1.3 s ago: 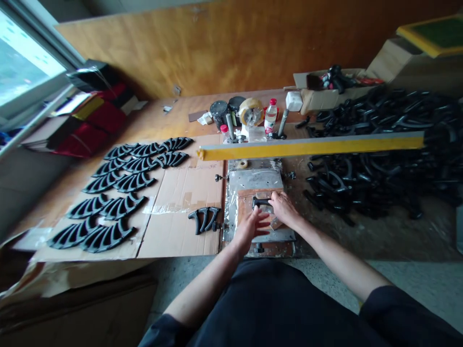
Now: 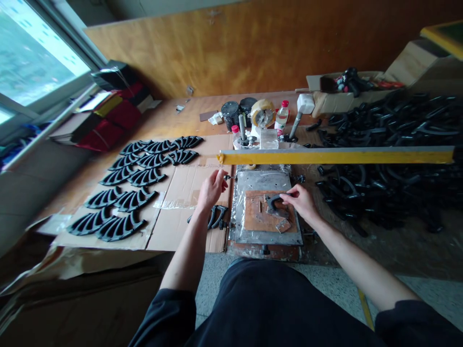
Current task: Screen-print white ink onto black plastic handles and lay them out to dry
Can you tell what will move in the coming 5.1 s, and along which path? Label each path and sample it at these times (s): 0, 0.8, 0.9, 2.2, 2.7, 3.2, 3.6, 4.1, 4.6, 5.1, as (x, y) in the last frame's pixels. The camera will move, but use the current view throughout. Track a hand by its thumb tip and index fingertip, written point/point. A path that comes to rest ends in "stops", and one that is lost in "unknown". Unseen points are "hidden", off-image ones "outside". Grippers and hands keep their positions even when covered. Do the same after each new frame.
aluminium screen-printing frame: (307, 154) (289, 195) (283, 205) (283, 205) (302, 156) stops
black plastic handle: (221, 216) (221, 216) (221, 216) (221, 216) (221, 216) (221, 216) (221, 216) (221, 216) (214, 211) (193, 184)
black plastic handle: (215, 216) (215, 216) (215, 216) (215, 216) (215, 216) (215, 216) (215, 216) (215, 216) (205, 211) (186, 179)
black plastic handle: (210, 219) (210, 219) (210, 219) (210, 219) (210, 219) (210, 219) (210, 219) (210, 219) (192, 213) (176, 177)
black plastic handle: hidden (199, 221) (199, 221) (199, 221) (199, 221) (199, 221) (199, 221) (197, 216) (191, 217) (175, 177)
black plastic handle: (276, 200) hidden hidden hidden (270, 204) (187, 224) (188, 224) (189, 224) (188, 223) (173, 180)
black plastic handle: hidden hidden hidden hidden hidden hidden (320, 176) (269, 203) (273, 204) (273, 204)
left hand: (223, 171)/(227, 177) (235, 186)/(245, 185) (240, 200)/(245, 195) (242, 200)/(243, 194) (250, 185)/(256, 187) (197, 219)/(203, 225) unknown

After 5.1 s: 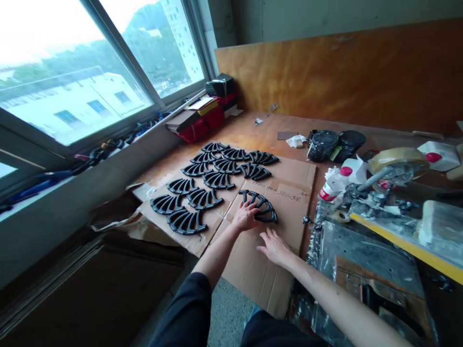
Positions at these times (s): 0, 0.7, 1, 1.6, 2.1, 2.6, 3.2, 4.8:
aluminium screen-printing frame: (427, 241) (427, 241) (427, 241) outside (416, 330) (403, 317) outside outside
ink-covered squeegee: (441, 227) (441, 227) (441, 227) (441, 227) (441, 227) outside (462, 233) (462, 233)
black plastic handle: (269, 214) (258, 192) stops
black plastic handle: (264, 206) (252, 186) (264, 198) stops
black plastic handle: (258, 201) (246, 183) (258, 196) stops
black plastic handle: (252, 198) (240, 182) (252, 195) stops
black plastic handle: (245, 197) (232, 182) (248, 198) stops
black plastic handle: (391, 307) (391, 307) (391, 307) (391, 307) hidden hidden hidden (270, 253)
left hand: (261, 224)/(260, 211) (251, 200)/(249, 191) (255, 205)/(249, 194) (426, 261)/(413, 241) (369, 313)/(345, 278) (351, 299)/(334, 274) (385, 313)/(365, 288) (280, 277)/(278, 266)
right hand: (259, 249)/(261, 237) (260, 261)/(258, 235) (276, 261)/(272, 248) outside (449, 294)/(457, 265) outside (459, 281)/(456, 249) outside

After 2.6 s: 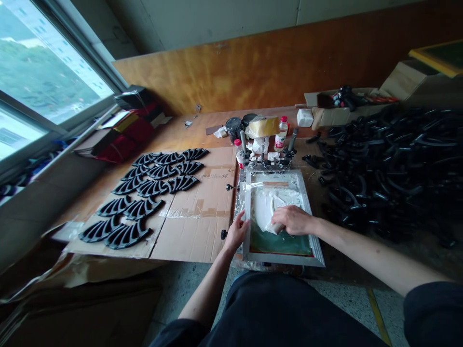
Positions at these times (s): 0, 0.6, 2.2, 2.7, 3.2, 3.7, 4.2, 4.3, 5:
aluminium screen-printing frame: (279, 215) (283, 216) (290, 170) (290, 170) (290, 170) (290, 170) (302, 165) (306, 172) (278, 215)
ink-covered squeegee: (275, 224) (268, 154) (268, 154) (268, 154) (268, 154) (268, 154) (268, 154) (268, 154) (266, 198)
black plastic handle: hidden hidden (386, 220) (361, 208) (355, 196) (268, 213) (270, 209) (273, 214) hidden
left hand: (248, 220)/(244, 212) (241, 210)/(244, 206) (219, 235)/(218, 229) (217, 231)/(217, 230) (203, 237)/(205, 238) (213, 213)/(218, 213) (227, 169)/(238, 168) (230, 170)/(241, 170) (248, 218)/(245, 209)
right hand: (280, 224)/(275, 228) (274, 178)/(272, 164) (372, 214)/(400, 222) (354, 205)/(360, 202) (342, 197)/(351, 187) (263, 213)/(266, 215) (264, 241)/(256, 227) (269, 243)/(263, 236) (267, 202)/(266, 200)

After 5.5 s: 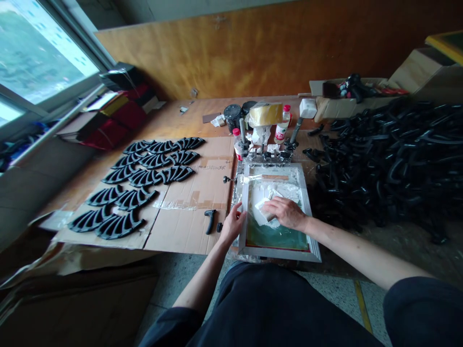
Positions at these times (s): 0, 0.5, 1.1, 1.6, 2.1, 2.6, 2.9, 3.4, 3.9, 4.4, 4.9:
aluminium screen-printing frame: (276, 209) (285, 203) (299, 162) (299, 162) (303, 157) (277, 209) (275, 208) (276, 209) (287, 201) (298, 163) (298, 163)
ink-covered squeegee: (268, 212) (271, 144) (271, 144) (271, 144) (271, 144) (271, 144) (265, 200) (267, 214) (267, 147) stops
black plastic handle: hidden hidden (253, 218) (202, 219) (203, 220) stops
black plastic handle: hidden hidden hidden (312, 199) (266, 211) hidden hidden hidden hidden (266, 212) (245, 216)
left hand: (245, 212)/(242, 204) (233, 192)/(243, 194) (262, 214)/(271, 221) (209, 221)/(203, 229) (224, 159)/(244, 165) (245, 215)/(241, 203) (245, 215)/(242, 206) (245, 214)/(242, 206) (231, 191)/(242, 193) (267, 211)/(273, 220) unknown
right hand: (277, 210)/(267, 212) (292, 157)/(291, 147) (264, 217)/(267, 218) (309, 209)/(303, 201) (260, 218)/(255, 210) (291, 179)/(294, 165) (266, 201)/(264, 200) (277, 213)/(266, 214) (307, 154)/(305, 149) (271, 215)/(272, 216) (315, 199)/(307, 201)

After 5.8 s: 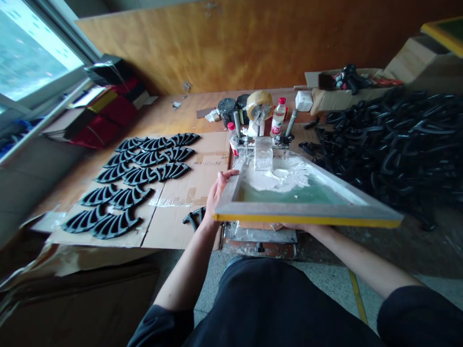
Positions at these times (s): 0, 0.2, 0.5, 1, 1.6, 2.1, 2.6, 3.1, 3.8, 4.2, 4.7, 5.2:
aluminium screen-printing frame: (288, 183) (276, 203) (272, 202) (272, 203) (281, 195) (301, 153) (301, 153) (301, 153) (280, 200) (273, 202) (272, 202) (277, 205)
ink-covered squeegee: (263, 153) (263, 153) (263, 182) (264, 201) (262, 137) (262, 137) (262, 137) (262, 137) (262, 137) (261, 182) (262, 205) (262, 139)
black plastic handle: hidden hidden hidden hidden hidden (265, 202) (178, 231) (187, 227) stops
black plastic handle: hidden hidden hidden hidden hidden hidden (330, 213) (270, 201) hidden hidden hidden hidden
left hand: (224, 176)/(238, 175) (237, 202)/(237, 195) (242, 208)/(238, 199) (242, 207)/(239, 201) (232, 188)/(238, 186) (258, 201)/(265, 207) (189, 223)/(193, 230) (205, 200)/(203, 203) (233, 197)/(239, 193) (243, 210)/(239, 200) (242, 210)/(239, 201) (236, 199)/(238, 195)

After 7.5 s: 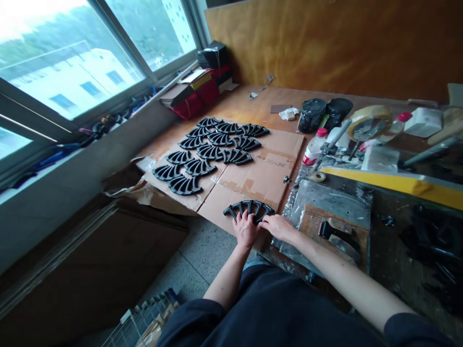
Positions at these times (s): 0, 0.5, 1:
black plastic handle: (266, 211) (241, 181) (233, 178)
black plastic handle: (258, 208) (236, 173) (229, 170)
black plastic handle: (249, 206) (232, 170) (225, 166)
black plastic handle: (240, 208) (223, 164) (217, 159)
black plastic handle: (231, 212) (225, 171) (217, 170)
left hand: (260, 225)/(255, 215) (234, 192)/(236, 183) (226, 189)/(228, 180)
right hand: (261, 223)/(264, 224) (233, 200)/(236, 193) (225, 199)/(229, 191)

